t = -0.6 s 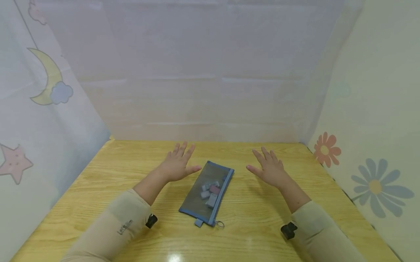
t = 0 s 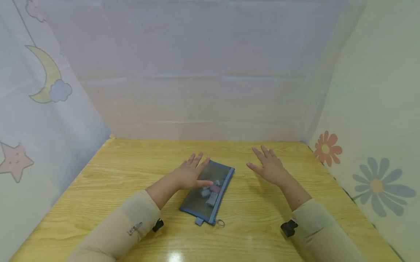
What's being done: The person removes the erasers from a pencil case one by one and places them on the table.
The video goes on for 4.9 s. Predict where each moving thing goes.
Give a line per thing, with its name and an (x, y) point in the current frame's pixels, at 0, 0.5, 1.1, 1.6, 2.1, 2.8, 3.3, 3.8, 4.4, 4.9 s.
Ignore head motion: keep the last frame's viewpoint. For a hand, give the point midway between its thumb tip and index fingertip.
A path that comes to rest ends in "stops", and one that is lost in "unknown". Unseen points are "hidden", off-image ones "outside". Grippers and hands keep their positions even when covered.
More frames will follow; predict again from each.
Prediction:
blue mesh zipper pencil case: (208, 191) (208, 191) (209, 191) (209, 190) (208, 191) (206, 187) (201, 184) hidden hidden hidden
left hand: (215, 171) (220, 180) (222, 187) (222, 189) (222, 189) (219, 185) (214, 181) unknown

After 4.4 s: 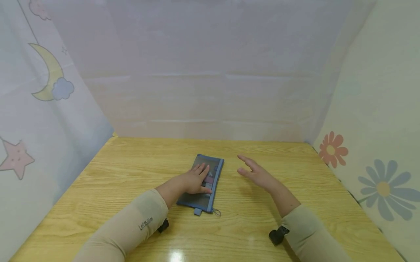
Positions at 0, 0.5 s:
right hand: (243, 162) (237, 170)

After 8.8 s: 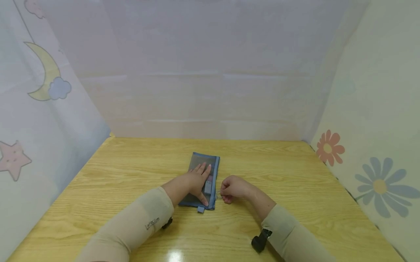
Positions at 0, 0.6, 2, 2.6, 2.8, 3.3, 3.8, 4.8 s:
right hand: (226, 196) (225, 200) (226, 193) (227, 186) (227, 184) (228, 180) (228, 184) (228, 188)

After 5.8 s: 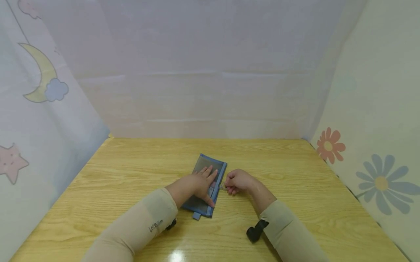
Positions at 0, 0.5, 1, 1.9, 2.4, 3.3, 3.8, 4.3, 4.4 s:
right hand: (230, 186) (233, 183) (234, 179) (235, 175) (236, 172) (237, 168) (237, 166) stops

